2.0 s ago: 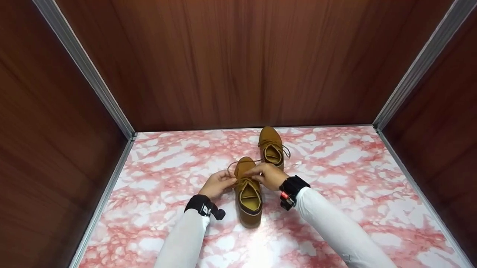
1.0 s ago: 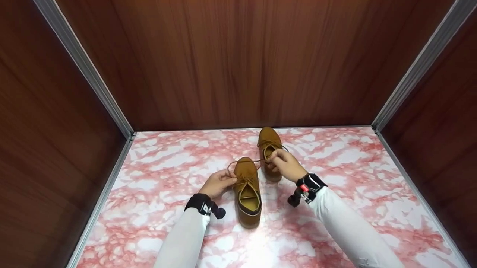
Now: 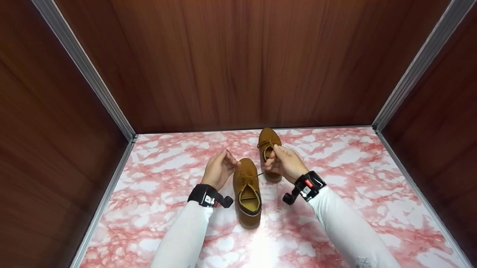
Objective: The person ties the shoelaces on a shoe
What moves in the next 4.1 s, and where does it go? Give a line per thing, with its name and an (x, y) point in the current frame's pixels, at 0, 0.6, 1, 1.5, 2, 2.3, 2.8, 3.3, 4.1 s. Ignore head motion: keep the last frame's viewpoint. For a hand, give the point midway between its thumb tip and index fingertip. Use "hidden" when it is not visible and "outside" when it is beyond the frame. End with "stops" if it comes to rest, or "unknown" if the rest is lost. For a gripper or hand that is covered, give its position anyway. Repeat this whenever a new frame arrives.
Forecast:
left hand: (233, 151) (221, 159) (211, 169) (214, 178) (213, 178) (213, 178) (212, 178) (213, 178) (226, 168)
right hand: (276, 149) (293, 145) (306, 156) (304, 170) (307, 171) (307, 171) (308, 170) (306, 168) (303, 155)

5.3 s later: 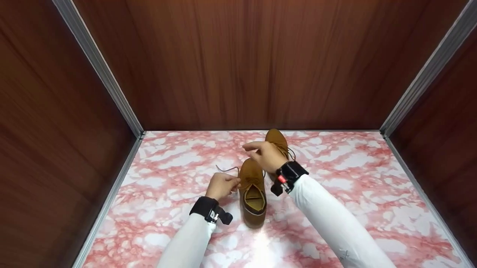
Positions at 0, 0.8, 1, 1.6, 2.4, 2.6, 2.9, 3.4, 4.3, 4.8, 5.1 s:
left hand: (243, 178) (241, 179) (241, 180) (235, 175) (240, 169) (241, 170) (241, 169) (239, 169) (239, 173) (244, 177) (247, 177)

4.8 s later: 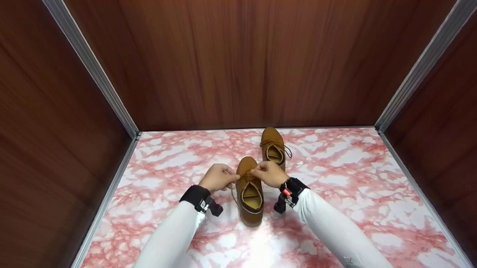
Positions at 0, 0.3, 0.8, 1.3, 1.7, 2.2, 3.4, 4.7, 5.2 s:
left hand: (241, 175) (244, 176) (238, 185) (244, 170) (250, 180) (252, 172) (252, 174) (248, 176) (248, 176)

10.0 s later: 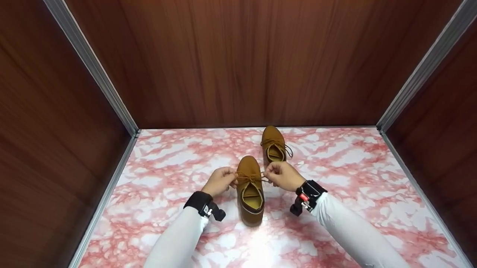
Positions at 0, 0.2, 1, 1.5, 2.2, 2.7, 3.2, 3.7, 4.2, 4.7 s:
left hand: (240, 175) (237, 177) (243, 180) (242, 176) (242, 176) (240, 178) (238, 179) (234, 181) stops
right hand: (270, 174) (272, 176) (266, 177) (271, 174) (271, 177) (279, 175) (283, 175) (286, 179) stops

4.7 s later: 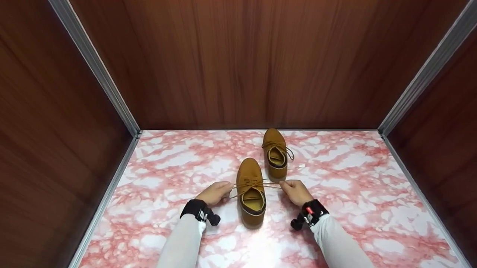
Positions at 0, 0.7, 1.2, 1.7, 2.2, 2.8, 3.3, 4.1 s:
tan suede shoe: (251, 193) (251, 193) (251, 193) (251, 193) (251, 193) (251, 193) (249, 190) (243, 163)
brown shoelace: (251, 185) (251, 185) (250, 184) (251, 184) (251, 183) (250, 184) (249, 181) (243, 152)
left hand: (233, 186) (232, 186) (234, 189) (237, 188) (238, 190) (244, 209) (248, 199) (240, 167)
right hand: (288, 185) (288, 184) (282, 185) (283, 183) (279, 187) (267, 198) (263, 194) (256, 164)

